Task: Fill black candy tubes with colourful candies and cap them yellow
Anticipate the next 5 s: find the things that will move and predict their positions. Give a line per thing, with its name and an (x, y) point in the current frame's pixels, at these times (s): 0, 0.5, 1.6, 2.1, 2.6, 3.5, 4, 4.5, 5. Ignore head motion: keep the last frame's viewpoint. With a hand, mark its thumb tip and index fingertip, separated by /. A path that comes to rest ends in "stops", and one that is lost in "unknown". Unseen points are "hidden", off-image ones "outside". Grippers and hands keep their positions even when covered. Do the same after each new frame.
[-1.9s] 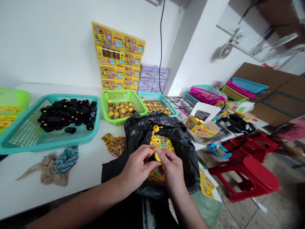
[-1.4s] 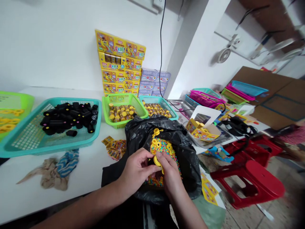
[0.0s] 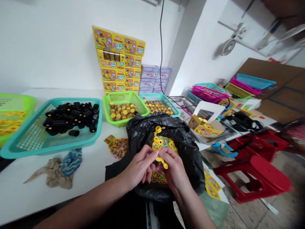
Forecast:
black candy tube: (157, 163) hidden (156, 165) (102, 152) (108, 152) (92, 156) (101, 155) stops
yellow tube cap: (159, 159) (161, 161) (160, 159) (108, 151) (111, 151) (97, 151) (100, 152) stops
black candy tube: hidden hidden hidden hidden hidden (165, 148) (159, 163) (146, 159) (141, 157)
left hand: (158, 151)/(157, 158) (160, 152)/(156, 161) (157, 152)/(155, 154) (106, 150)/(107, 151) (107, 149)/(110, 150) (101, 152)/(98, 149) (136, 166)/(138, 158) (152, 164)/(148, 158) (149, 162)/(142, 157)
right hand: (160, 150)/(161, 155) (160, 152)/(161, 156) (163, 163)/(161, 154) unknown

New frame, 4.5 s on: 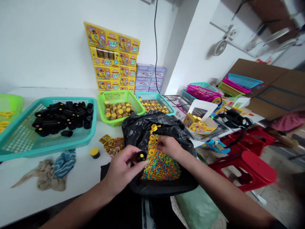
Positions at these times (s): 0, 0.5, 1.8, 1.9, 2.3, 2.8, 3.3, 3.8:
black candy tube: (141, 156) (136, 154) (143, 156) (143, 156) (152, 157) (155, 160) (154, 158) (150, 155)
yellow tube cap: hidden hidden (148, 154) (148, 155) (156, 153) (158, 154) (157, 153) (154, 150)
left hand: (147, 161)/(143, 155) (144, 159)/(137, 154) (146, 161)/(145, 159) (149, 161)/(146, 156) (155, 147)/(154, 154) (157, 149)/(150, 157) (155, 147)/(148, 158) (150, 144)/(147, 155)
right hand: (154, 148)/(156, 147) (155, 144)/(150, 143) (146, 152)/(148, 154) (147, 151)/(149, 153) (155, 146)/(156, 150) (157, 146)/(157, 150) (154, 145)/(156, 149) (154, 155)/(152, 150)

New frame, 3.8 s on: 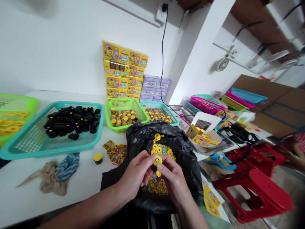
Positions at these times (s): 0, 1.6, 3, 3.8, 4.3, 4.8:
black candy tube: (154, 167) (102, 175) (91, 170) (96, 170) stops
yellow tube cap: (158, 161) (107, 169) (94, 166) stops
black candy tube: hidden hidden (162, 160) (158, 165) (157, 169) (156, 174)
left hand: (154, 154)/(150, 165) (114, 175)/(108, 172) (93, 166)/(86, 167) (103, 172)/(99, 177) (114, 172)/(111, 174) (130, 173)/(127, 173)
right hand: (158, 166)/(156, 161) (105, 151)/(109, 153) (164, 162)/(159, 161) (158, 164)/(157, 163) (151, 167)/(152, 169) (156, 179)/(151, 172)

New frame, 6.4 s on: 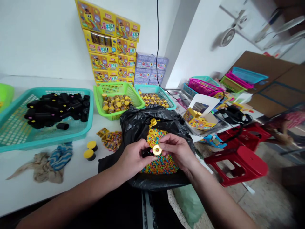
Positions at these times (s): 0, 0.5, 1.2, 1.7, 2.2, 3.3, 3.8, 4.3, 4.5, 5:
black candy tube: (148, 152) (145, 152) (145, 151) (150, 155) (149, 155) (140, 153) (122, 163) (76, 158) (83, 154) (77, 156)
yellow tube cap: (157, 149) (151, 151) (151, 150) (154, 152) (151, 152) (143, 150) (129, 159) (80, 154) (87, 151) (79, 152)
left hand: (156, 157)/(150, 153) (157, 159)/(150, 154) (156, 155)/(153, 146) (153, 144)/(151, 153) (152, 145)/(148, 155) (143, 143)/(142, 152) (135, 170)/(126, 165) (87, 157)/(80, 155) (91, 157)/(84, 151) (85, 159)/(82, 149)
right hand: (158, 145)/(160, 142) (153, 145)/(155, 146) (151, 146)/(151, 148) (154, 145)/(155, 144) (151, 144)/(153, 147) (146, 146)/(145, 144) (126, 157)/(130, 154) (90, 131)/(98, 133) (65, 126)/(65, 122) (36, 123)/(36, 116)

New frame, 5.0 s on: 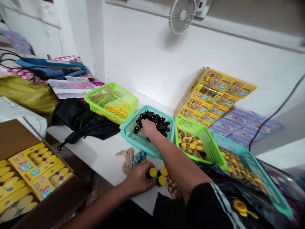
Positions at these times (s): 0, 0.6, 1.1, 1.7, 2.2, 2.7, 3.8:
yellow tube cap: hidden hidden hidden hidden (235, 225) outside outside
left hand: (154, 182)/(156, 171) (152, 169)/(146, 160) (199, 228)/(200, 222) outside outside outside outside
right hand: (141, 128)/(143, 124) outside outside outside outside outside outside

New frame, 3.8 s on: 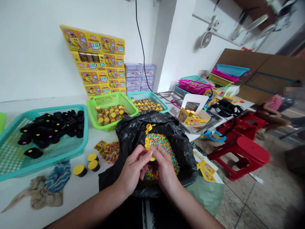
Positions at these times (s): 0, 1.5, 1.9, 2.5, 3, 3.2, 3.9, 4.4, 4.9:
black candy tube: (151, 162) (87, 179) (89, 178) (81, 176) (87, 174) stops
yellow tube cap: (152, 157) (100, 171) (96, 172) (86, 171) stops
black candy tube: hidden hidden (48, 140) (92, 133) (147, 151) (162, 156) (163, 159) (150, 161) (146, 162)
left hand: (152, 151)/(149, 159) (102, 181)/(103, 168) (99, 175)/(93, 173) (86, 174)/(74, 172) (110, 171)/(108, 174) (114, 174)/(112, 178) (122, 170)/(121, 171) (153, 163)/(152, 155) (156, 169)/(152, 159)
right hand: (151, 147)/(151, 154) (90, 160)/(88, 158) (44, 144)/(46, 138) (87, 139)/(94, 131) (169, 154)/(162, 153) (162, 161)/(161, 156) (162, 166)/(157, 159) (151, 163)/(151, 158) (155, 139)/(156, 134)

